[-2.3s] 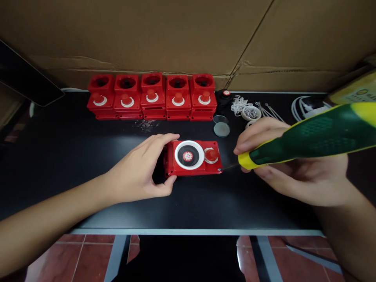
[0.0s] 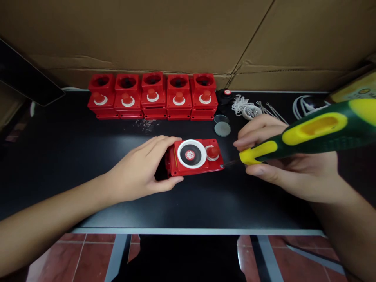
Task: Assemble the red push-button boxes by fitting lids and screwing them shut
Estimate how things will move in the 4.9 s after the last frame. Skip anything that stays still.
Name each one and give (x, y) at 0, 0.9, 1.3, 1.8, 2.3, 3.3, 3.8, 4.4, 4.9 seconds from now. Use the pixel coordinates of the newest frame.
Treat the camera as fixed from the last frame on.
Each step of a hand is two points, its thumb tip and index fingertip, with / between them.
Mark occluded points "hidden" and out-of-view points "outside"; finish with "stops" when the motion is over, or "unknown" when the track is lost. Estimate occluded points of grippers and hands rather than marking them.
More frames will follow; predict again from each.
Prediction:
green and yellow screwdriver: (303, 136) (307, 137) (303, 140) (299, 132) (303, 138) (307, 148) (306, 148) (304, 148) (303, 135)
right hand: (235, 168)/(231, 151) (251, 162)/(244, 175) (239, 167)/(237, 154) (244, 164)/(239, 169) (245, 165)/(245, 172) (237, 176)/(238, 159) (242, 170)/(235, 159) (236, 174)/(245, 156) (239, 167)/(238, 158)

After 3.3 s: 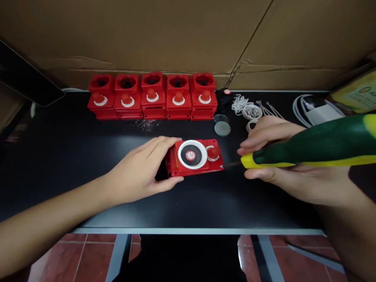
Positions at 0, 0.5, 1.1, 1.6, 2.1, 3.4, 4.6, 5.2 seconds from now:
green and yellow screwdriver: (307, 147) (306, 147) (303, 147) (302, 135) (304, 136) (333, 121) (265, 110) (284, 100)
small silver screw: (222, 167) (222, 167) (222, 168) (222, 167) (222, 167) (226, 176) stops
right hand: (237, 176)/(238, 159) (242, 170)/(235, 159) (235, 174)/(245, 156) (239, 167)/(237, 158) (237, 166)/(242, 159) (297, 132)/(308, 110) (250, 113)/(255, 113) (262, 107)/(269, 105)

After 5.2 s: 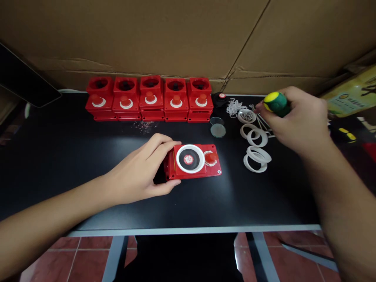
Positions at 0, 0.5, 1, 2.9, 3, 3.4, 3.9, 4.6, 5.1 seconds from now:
green and yellow screwdriver: (274, 105) (247, 146) (246, 152) hidden (300, 114) (295, 116) (293, 117) (289, 112) (288, 109)
small silver screw: (250, 107) (219, 145) (224, 146) (218, 149) stops
right hand: (254, 111)/(260, 109) (224, 146)/(218, 145) (226, 150)/(222, 148) unknown

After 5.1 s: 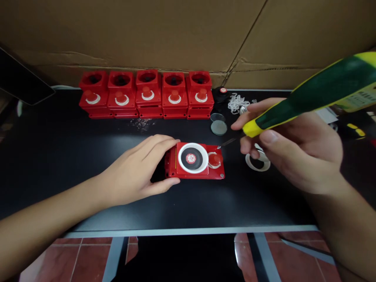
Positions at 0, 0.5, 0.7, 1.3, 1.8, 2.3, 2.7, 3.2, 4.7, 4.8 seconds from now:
green and yellow screwdriver: (300, 103) (305, 118) (299, 107) (305, 119) (299, 118) (293, 111) (298, 115) (302, 113) (296, 117) (299, 125)
right hand: (251, 138)/(249, 110) (243, 145)/(256, 118) (249, 143)/(252, 117) (245, 144)/(250, 116) (237, 147)/(247, 133) (241, 147)/(243, 127) (235, 152)/(241, 136) (234, 149)/(246, 125) (238, 153)/(241, 135) (234, 154)/(239, 135)

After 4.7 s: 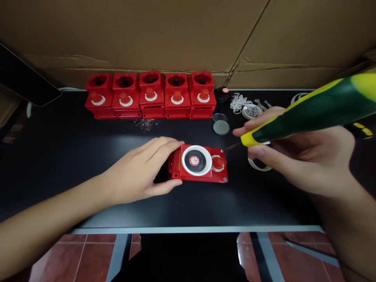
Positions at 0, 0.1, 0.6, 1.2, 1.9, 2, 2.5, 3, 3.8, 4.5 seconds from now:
green and yellow screwdriver: (298, 117) (302, 124) (300, 118) (299, 123) (299, 119) (303, 124) (298, 116) (298, 119) (300, 131) (292, 126)
right hand: (241, 152)/(244, 135) (236, 153)/(242, 135) (251, 148)/(255, 121) (236, 156)/(243, 132) (233, 156)/(243, 128) (232, 157)/(240, 129) (244, 152)/(246, 130) (237, 151)/(240, 143) (236, 160)/(248, 133) (245, 157)/(245, 142)

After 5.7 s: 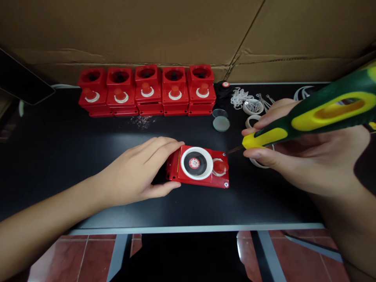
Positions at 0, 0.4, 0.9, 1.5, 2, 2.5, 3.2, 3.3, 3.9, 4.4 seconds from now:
red push-button box with white-ringed black disc: (198, 166) (198, 167) (198, 167) (198, 166) (197, 166) (197, 166) (191, 163) (191, 162) (184, 150) (186, 153)
green and yellow screwdriver: (303, 120) (300, 112) (302, 113) (314, 126) (292, 122) (276, 134) (257, 147) (248, 152) (230, 158) (230, 149)
small silver screw: (224, 154) (224, 156) (224, 155) (223, 151) (206, 139) (206, 139) (206, 139) (206, 139) (206, 139) hidden
left hand: (178, 180)/(184, 149) (178, 181)/(184, 149) (178, 182)/(184, 150) (180, 183)/(181, 152) (180, 183)/(181, 153) (180, 185)/(179, 154) (182, 201)/(166, 158) (178, 194)/(166, 156) (159, 204)/(173, 214) (170, 166)/(183, 146)
right hand: (232, 155)/(250, 136) (233, 158)/(246, 138) (238, 153)/(249, 140) (243, 152)/(270, 123) (252, 135)/(245, 146) (238, 146)/(233, 153) (235, 159)/(234, 168) (233, 166)/(230, 173) (223, 169)/(222, 173) (215, 158)/(203, 136)

